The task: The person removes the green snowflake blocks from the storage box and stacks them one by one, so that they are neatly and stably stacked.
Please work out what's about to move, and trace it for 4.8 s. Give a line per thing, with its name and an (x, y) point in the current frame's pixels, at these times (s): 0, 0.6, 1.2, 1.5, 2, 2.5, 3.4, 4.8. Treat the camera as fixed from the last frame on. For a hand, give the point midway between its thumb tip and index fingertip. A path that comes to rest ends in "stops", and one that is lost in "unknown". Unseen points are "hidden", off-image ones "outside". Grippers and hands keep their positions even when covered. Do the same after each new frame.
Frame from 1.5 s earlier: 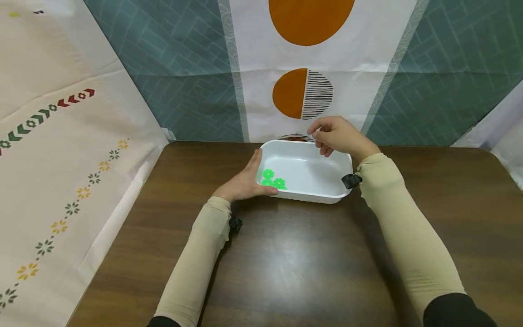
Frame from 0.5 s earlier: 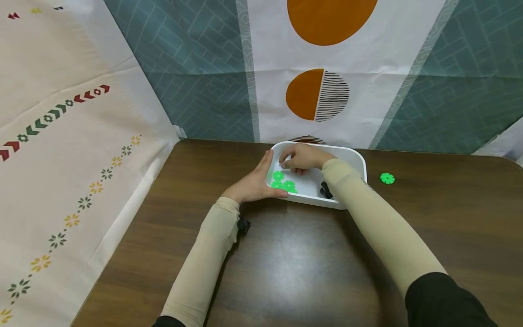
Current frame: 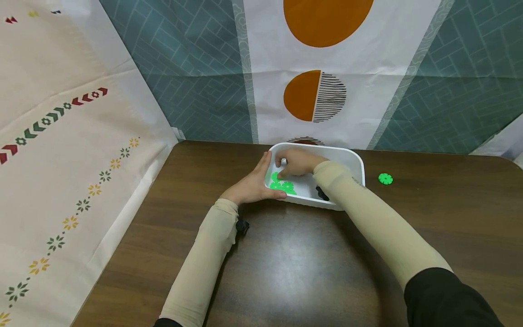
green snowflake block: (275, 176) (283, 168) (295, 148) (307, 140) (328, 140) (343, 143) (387, 151) (389, 176)
right hand: (276, 172) (283, 171) (292, 151) (305, 143) (326, 143) (339, 146) (383, 149) (388, 173)

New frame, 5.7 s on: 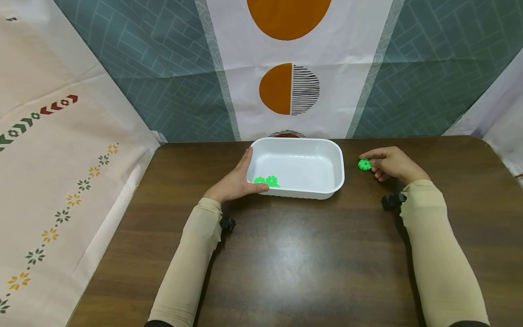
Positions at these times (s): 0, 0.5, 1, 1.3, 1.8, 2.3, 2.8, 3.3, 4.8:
right hand: (364, 160) (364, 161) (363, 159) (363, 160) (364, 159) (366, 148) (347, 134) (308, 130) (271, 176)

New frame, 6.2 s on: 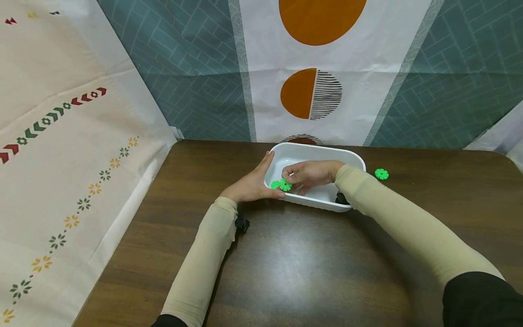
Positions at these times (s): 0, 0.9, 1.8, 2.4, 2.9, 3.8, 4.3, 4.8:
green snowflake block: (285, 184) (313, 132) (382, 143) (389, 164) (385, 172) stops
right hand: (285, 182) (311, 128) (383, 140) (390, 162) (386, 169) stops

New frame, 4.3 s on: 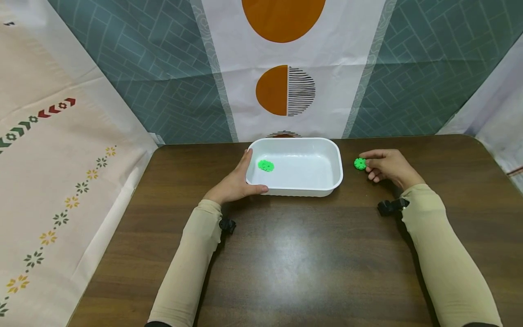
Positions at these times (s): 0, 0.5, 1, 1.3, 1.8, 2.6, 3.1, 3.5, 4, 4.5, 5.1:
green snowflake block: (267, 166) (267, 166) (267, 166) (267, 166) (267, 166) (267, 166) (267, 166) (267, 166) (268, 167) (274, 165) (274, 154)
right hand: (362, 160) (362, 160) (362, 160) (363, 160) (367, 146) (317, 126) (280, 133) (266, 159) (267, 164) (275, 163) (275, 155)

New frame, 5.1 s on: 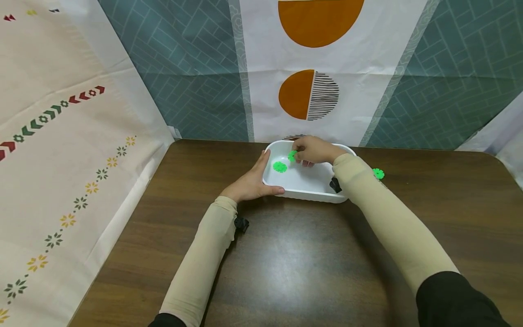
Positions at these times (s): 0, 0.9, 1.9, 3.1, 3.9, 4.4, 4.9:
green snowflake block: (293, 156) (313, 134) (349, 140) (383, 169) (379, 172) stops
right hand: (293, 158) (309, 131) (347, 136) (383, 166) (379, 169) stops

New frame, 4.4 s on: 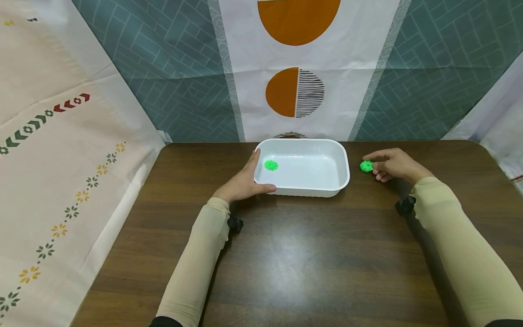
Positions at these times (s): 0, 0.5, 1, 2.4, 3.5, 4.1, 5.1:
right hand: (366, 162) (366, 162) (365, 162) (329, 132) (285, 135) (269, 157) (273, 162)

